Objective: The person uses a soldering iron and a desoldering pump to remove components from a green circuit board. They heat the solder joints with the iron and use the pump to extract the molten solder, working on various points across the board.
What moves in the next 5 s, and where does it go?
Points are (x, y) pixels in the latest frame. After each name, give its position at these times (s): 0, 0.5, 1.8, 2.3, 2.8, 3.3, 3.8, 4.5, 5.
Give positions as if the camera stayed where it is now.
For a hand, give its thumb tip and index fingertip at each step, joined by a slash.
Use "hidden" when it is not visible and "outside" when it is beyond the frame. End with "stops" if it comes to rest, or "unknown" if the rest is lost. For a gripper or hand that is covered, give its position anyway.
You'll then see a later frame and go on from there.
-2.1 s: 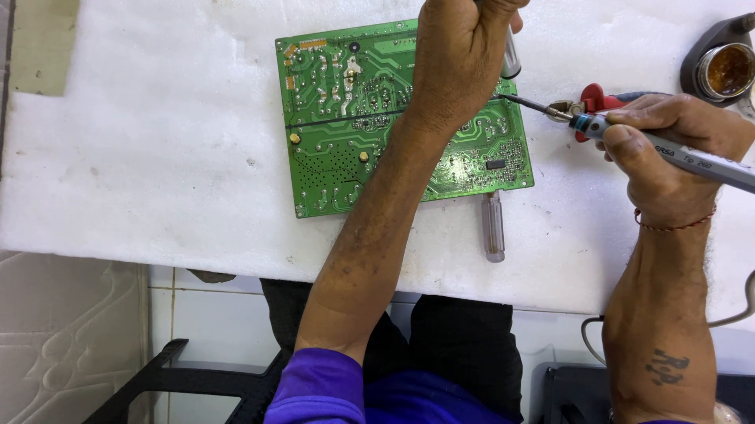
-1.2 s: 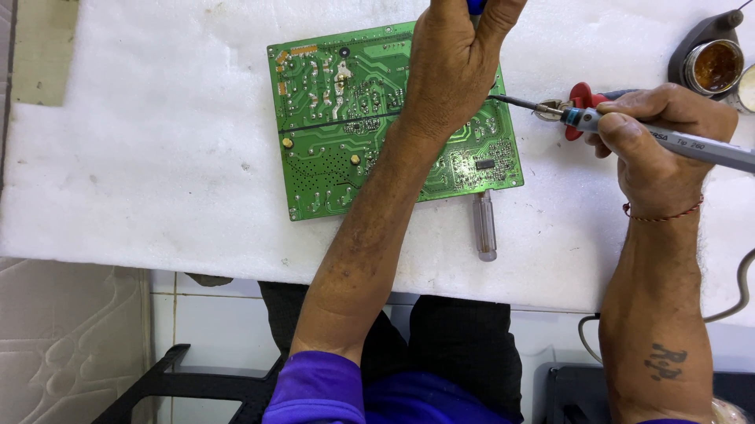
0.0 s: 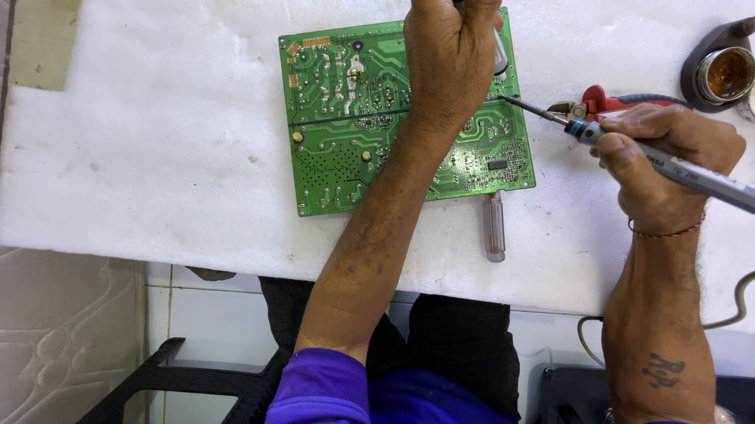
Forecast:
grey soldering iron: (646, 158) (636, 167) (596, 194) (595, 194) (618, 180) (614, 184) (646, 150) (638, 161) (638, 162)
blue and silver desoldering pump: (495, 40) (503, 53) (494, 60) (495, 60) (496, 62) (495, 55) (497, 58) (433, 16) (453, 20)
left hand: outside outside/(483, 17) outside/(486, 17) outside/(483, 26) outside/(487, 13) outside/(486, 11) outside/(475, 31) outside/(449, 12) outside
right hand: (603, 132)/(617, 130) (588, 148)/(601, 142) (572, 166)/(586, 167) (571, 167)/(580, 164) (589, 154)/(601, 154) (587, 159)/(603, 159) (599, 128)/(610, 125) (598, 137)/(610, 136) (600, 137)/(614, 140)

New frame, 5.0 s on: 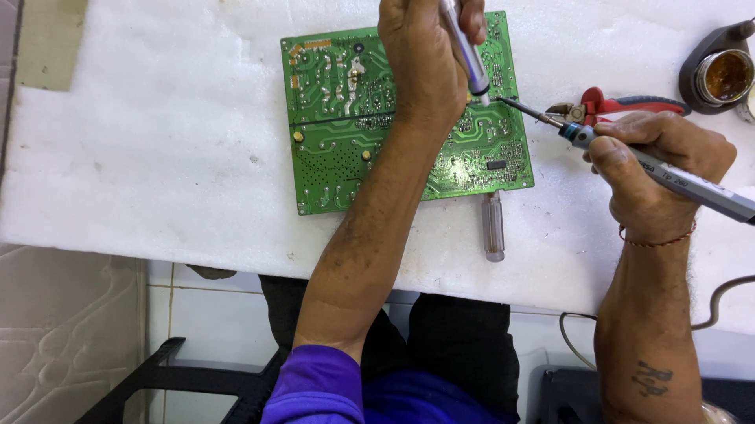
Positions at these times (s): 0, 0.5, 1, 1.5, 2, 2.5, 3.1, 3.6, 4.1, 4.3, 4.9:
grey soldering iron: (637, 161) (642, 158) (642, 159) (643, 158) (692, 163) (620, 176) (580, 195) stops
blue and silver desoldering pump: (453, 21) (501, 61) (495, 46) (489, 31) (483, 15) (484, 35) (484, 48) (485, 61) (488, 62) (489, 62) (464, 5)
left hand: outside outside/(498, 33) outside/(514, 17) outside/(511, 14) outside/(508, 16) outside/(490, 20) outside/(461, 15) outside/(465, 27) outside/(474, 13) outside/(480, 12) outside/(478, 5)
right hand: (599, 137)/(613, 140) (603, 137)/(608, 131) (602, 136)/(608, 133) (605, 136)/(608, 131) (660, 135)/(661, 130) (581, 151)/(594, 146) (557, 172)/(574, 169) (557, 171)/(574, 168) (556, 176)/(568, 171) stops

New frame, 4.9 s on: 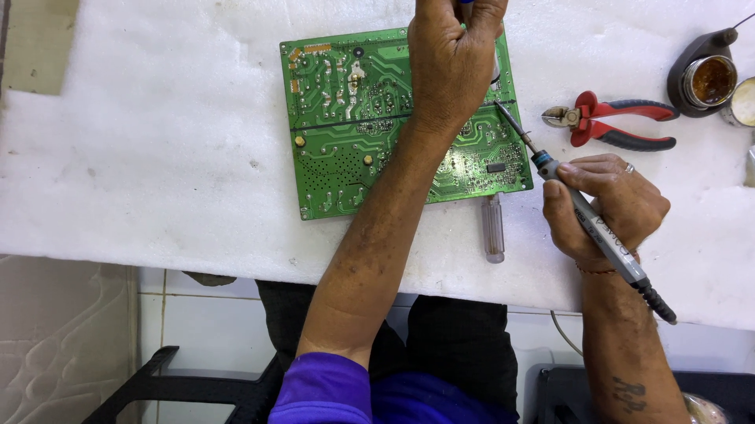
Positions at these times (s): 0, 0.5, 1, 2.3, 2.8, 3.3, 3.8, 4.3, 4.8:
grey soldering iron: (576, 203) (568, 208) (570, 205) (612, 172) (616, 174) (652, 163) (626, 186) (604, 188) (632, 162)
blue and silver desoldering pump: (468, 14) (470, 9) (469, 8) (469, 5) outside outside outside outside outside
left hand: outside/(481, 14) outside outside outside outside outside outside stops
right hand: (552, 177)/(563, 178) (541, 180)/(555, 182) (546, 178)/(558, 180) (593, 156)/(598, 173) (597, 158)/(599, 169) (634, 145)/(629, 154) (599, 159)/(604, 157) (574, 166)/(586, 161) (601, 143)/(602, 142)

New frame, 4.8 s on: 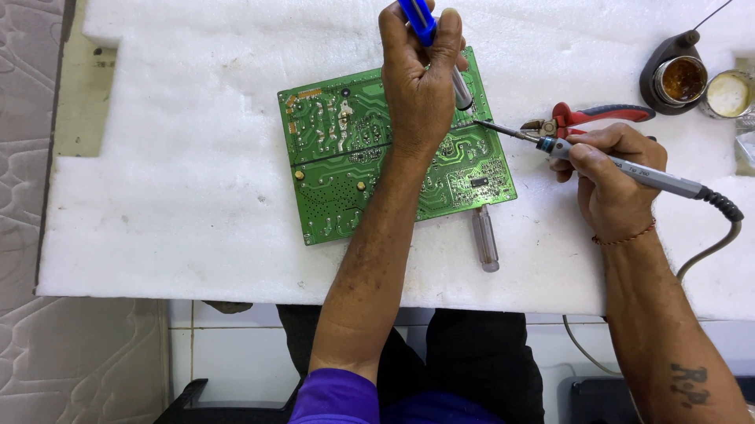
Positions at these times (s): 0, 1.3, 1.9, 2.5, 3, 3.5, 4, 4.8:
grey soldering iron: (605, 164) (610, 160) (605, 164) (596, 174) (592, 177) (590, 177) (602, 163) (596, 171)
left hand: (449, 19)/(433, 12) (451, 21)/(430, 4) (452, 21)/outside (455, 23)/(433, 3) (457, 24)/outside (454, 23)/outside (453, 23)/(431, 4) (454, 19)/(438, 7)
right hand: (574, 149)/(575, 148) (579, 147)/(577, 140) (573, 149)/(572, 143) (564, 152)/(574, 156) (563, 158)/(573, 162) (562, 159)/(572, 161) (569, 150)/(570, 145) (565, 154)/(575, 153)

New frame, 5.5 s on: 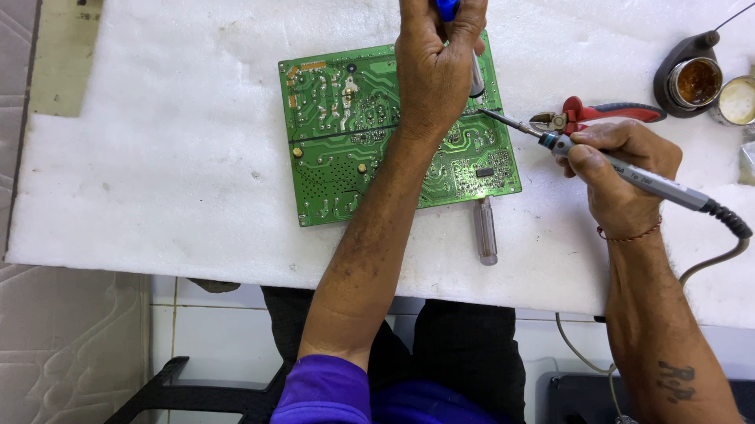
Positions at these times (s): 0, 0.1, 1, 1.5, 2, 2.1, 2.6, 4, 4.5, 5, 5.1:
grey soldering iron: (609, 165) (601, 169) (612, 158) (593, 179) (605, 170) (607, 170) (602, 175) (579, 190) (610, 177) (588, 192) (592, 191)
left hand: outside outside outside outside outside outside outside outside outside outside/(454, 3) outside/(456, 11)
right hand: (575, 148)/(578, 145) (569, 153)/(577, 148) (579, 144)/(583, 140) (566, 158)/(571, 156) (578, 153)/(582, 155) (580, 151)/(584, 155) (573, 155)/(579, 154) (551, 168)/(561, 166) (583, 155)/(591, 152) (566, 174)/(583, 168) (567, 170)/(581, 166)

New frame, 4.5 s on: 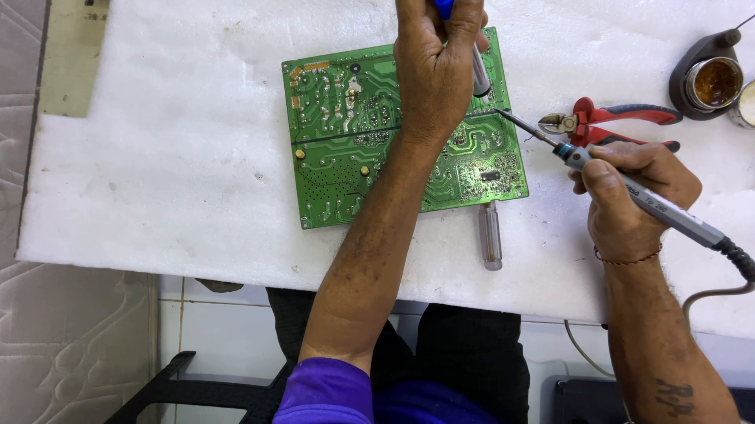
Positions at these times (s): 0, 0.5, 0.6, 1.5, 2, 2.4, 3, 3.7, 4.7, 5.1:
grey soldering iron: (621, 184) (597, 199) (601, 197) (550, 219) (634, 173) (658, 152) (659, 121) (663, 124) (691, 142) (670, 144)
blue and silver desoldering pump: (451, 19) (446, 21) (447, 25) (449, 26) (474, 66) (468, 49) (471, 39) (468, 34) (484, 44) (455, 40)
left hand: outside outside/(460, 3) (471, 0)/(462, 11) (473, 5)/(464, 15) (476, 5)/(468, 20) (477, 4)/(464, 4) (476, 3)/outside outside outside (457, 9)/outside
right hand: (592, 161)/(602, 157) (574, 180)/(593, 174) (576, 175)/(590, 172) (530, 194)/(538, 194) (602, 153)/(605, 153) (629, 141)/(638, 149) (629, 101)/(644, 127) (635, 102)/(643, 126) (660, 124)/(648, 124) (636, 126)/(641, 141)

